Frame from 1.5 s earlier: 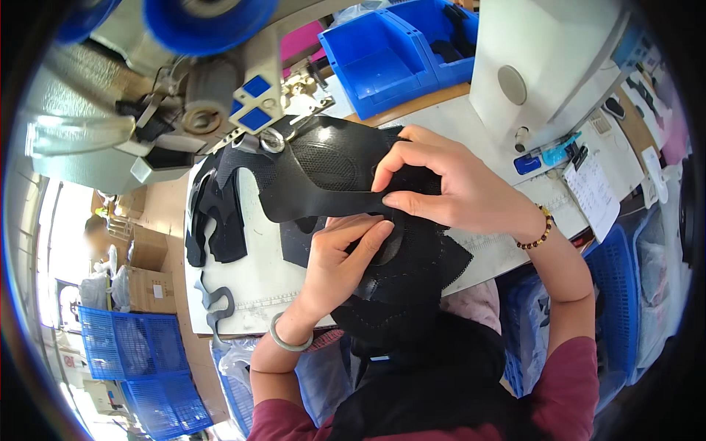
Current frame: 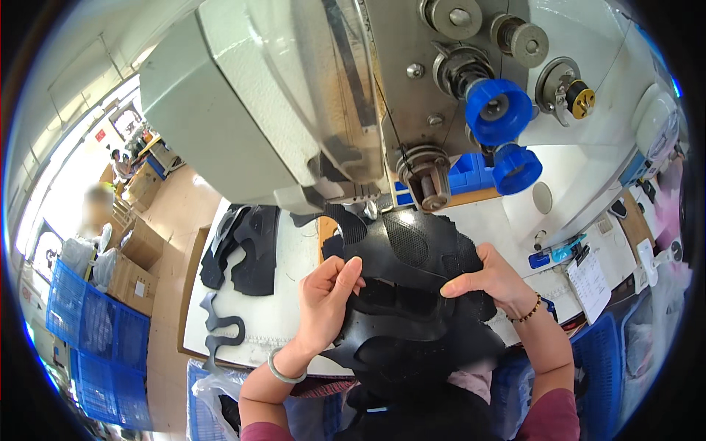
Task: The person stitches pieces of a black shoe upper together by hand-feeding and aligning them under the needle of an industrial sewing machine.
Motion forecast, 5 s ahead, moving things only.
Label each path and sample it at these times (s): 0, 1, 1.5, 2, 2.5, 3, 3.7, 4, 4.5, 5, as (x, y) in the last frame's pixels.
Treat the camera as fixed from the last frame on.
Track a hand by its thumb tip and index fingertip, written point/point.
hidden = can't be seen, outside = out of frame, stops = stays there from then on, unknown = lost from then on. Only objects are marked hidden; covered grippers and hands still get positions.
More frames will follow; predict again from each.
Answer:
black mesh shoe upper with overlay: (408, 281) (400, 271) (398, 269) (401, 266) (395, 259) (396, 255) (394, 250) (395, 246) (387, 255) (384, 251)
left hand: (356, 261)/(358, 284) (349, 230)/(346, 254) (360, 244)/(345, 246) (375, 291)/(380, 245) (370, 270)/(373, 233) (351, 258)/(371, 234) (354, 256)/(368, 227) (359, 258)/(371, 225) (346, 250)/(357, 233) (344, 254)/(357, 237)
right hand: (444, 291)/(440, 281) (432, 278)/(427, 259) (416, 270)/(413, 259) (384, 271)/(379, 257) (375, 252)/(370, 244) (382, 253)/(377, 253) (381, 264)/(374, 279) (391, 256)/(384, 275) (407, 242)/(403, 261) (386, 275)/(388, 284)

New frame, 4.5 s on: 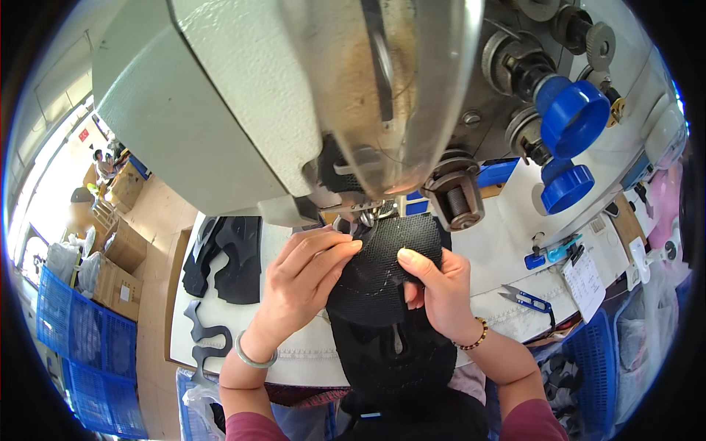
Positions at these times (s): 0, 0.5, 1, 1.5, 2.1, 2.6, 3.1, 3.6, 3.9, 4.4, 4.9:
black mesh shoe upper with overlay: (384, 265) (380, 261) (390, 261) (393, 265) (379, 268) (375, 266) (366, 279) (371, 287) (390, 285) (410, 284) (396, 295)
left hand: (338, 260)/(350, 242) (336, 264)/(350, 247) (347, 276)/(363, 246) (348, 277)/(357, 243) (329, 272)/(357, 250) (332, 273)/(358, 241) (343, 269)/(358, 240) (354, 262)/(364, 238) (365, 261)/(371, 233) (382, 274)/(374, 247) (366, 281)/(378, 273)
right hand: (406, 251)/(401, 270) (384, 287)/(385, 296) (368, 305)/(361, 294) (388, 281)/(386, 313) (370, 285)/(364, 308) (376, 269)/(379, 319) (362, 295)/(355, 326) (380, 291)/(369, 285) (398, 269)/(383, 262) (411, 241)/(396, 242) (443, 240)/(449, 263)

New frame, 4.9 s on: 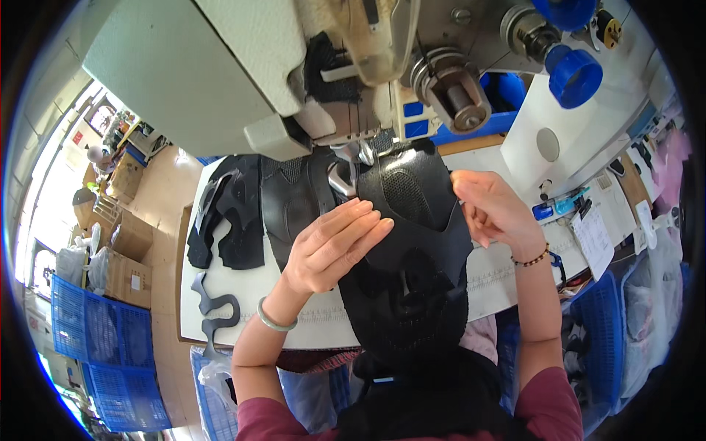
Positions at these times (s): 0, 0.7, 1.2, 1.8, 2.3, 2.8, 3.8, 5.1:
black mesh shoe upper with overlay: (404, 243) (412, 235) (413, 235) (405, 238) (403, 236) (384, 228) (362, 180) (399, 176)
left hand: (372, 230)/(384, 219) (370, 236)/(383, 230) (366, 212)/(384, 201) (359, 215)/(373, 192) (364, 212)/(374, 191) (341, 196)/(341, 175) (385, 206)/(390, 185) (372, 200)/(380, 180)
right hand: (450, 182)/(458, 208) (446, 199)/(468, 220) (437, 174)/(450, 183) (432, 176)/(430, 195) (435, 189)/(433, 196) (421, 187)/(423, 211) (438, 170)/(440, 149) (462, 203)/(452, 190)

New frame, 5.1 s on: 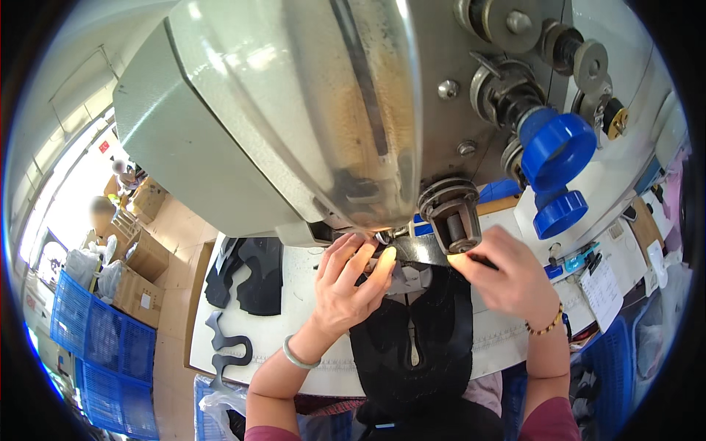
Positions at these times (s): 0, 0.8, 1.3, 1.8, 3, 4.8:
black mesh shoe upper with overlay: (410, 249) (412, 244) (418, 243) (275, 228) hidden hidden
black mesh shoe upper with overlay: (414, 333) (414, 333) (414, 333) (414, 333) (370, 336) (423, 314)
left hand: (385, 268)/(392, 252) (376, 254)/(367, 241) (341, 212)/(339, 200) (259, 158)/(261, 152) (328, 317)/(344, 321) (376, 291)/(404, 270)
right hand: (467, 274)/(457, 265) (453, 274)/(444, 261) (448, 282)/(443, 270) (473, 226)/(468, 201) (381, 303)/(381, 301) (449, 250)/(435, 245)

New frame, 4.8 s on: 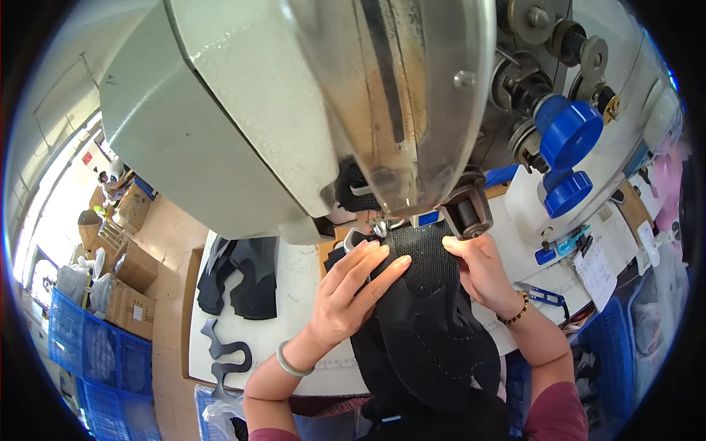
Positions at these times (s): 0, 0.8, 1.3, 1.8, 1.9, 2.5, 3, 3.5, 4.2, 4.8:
black mesh shoe upper with overlay: (425, 303) (436, 308) (436, 309) (432, 297) (430, 296) (414, 288) (420, 283) (408, 282) (410, 261) (405, 259)
left hand: (374, 284)/(402, 261) (394, 312)/(411, 294) (388, 297)/(402, 282) (377, 279)/(396, 258) (372, 276)/(397, 254) (342, 295)/(367, 283) (402, 283)/(396, 249) (398, 288)/(385, 252) (354, 259)/(365, 235) (362, 252)/(363, 232)
right hand: (445, 238)/(430, 234) (443, 271)/(439, 266) (444, 263)/(427, 249) (443, 244)/(428, 231) (442, 242)/(427, 226) (445, 237)/(425, 225) (447, 240)/(429, 230) (447, 252)/(423, 241) (435, 278)/(432, 270) (430, 279)/(435, 275)

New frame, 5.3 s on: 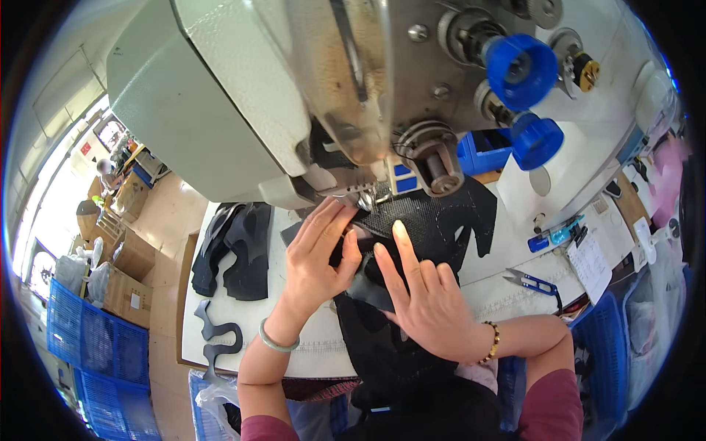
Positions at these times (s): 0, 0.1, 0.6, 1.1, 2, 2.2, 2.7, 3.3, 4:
black mesh shoe upper with overlay: (408, 232) (409, 228) (387, 231) (381, 231) (377, 232) (383, 235) (388, 228) (401, 236) (407, 242)
left hand: (351, 235)/(348, 212) (360, 257)/(345, 223) (359, 265)/(369, 231) (358, 256)/(360, 224) (368, 258)/(385, 235) (368, 257)/(386, 238) (366, 250)/(378, 226) (369, 247)/(384, 228) (371, 251)/(390, 239)
right hand: (390, 293)/(384, 246) (397, 283)/(390, 238) (430, 225)/(409, 207) (428, 225)/(405, 206) (438, 222)/(410, 214) (444, 226)/(406, 217) (437, 230)/(408, 215) (427, 266)/(446, 215) (419, 233)/(405, 231)

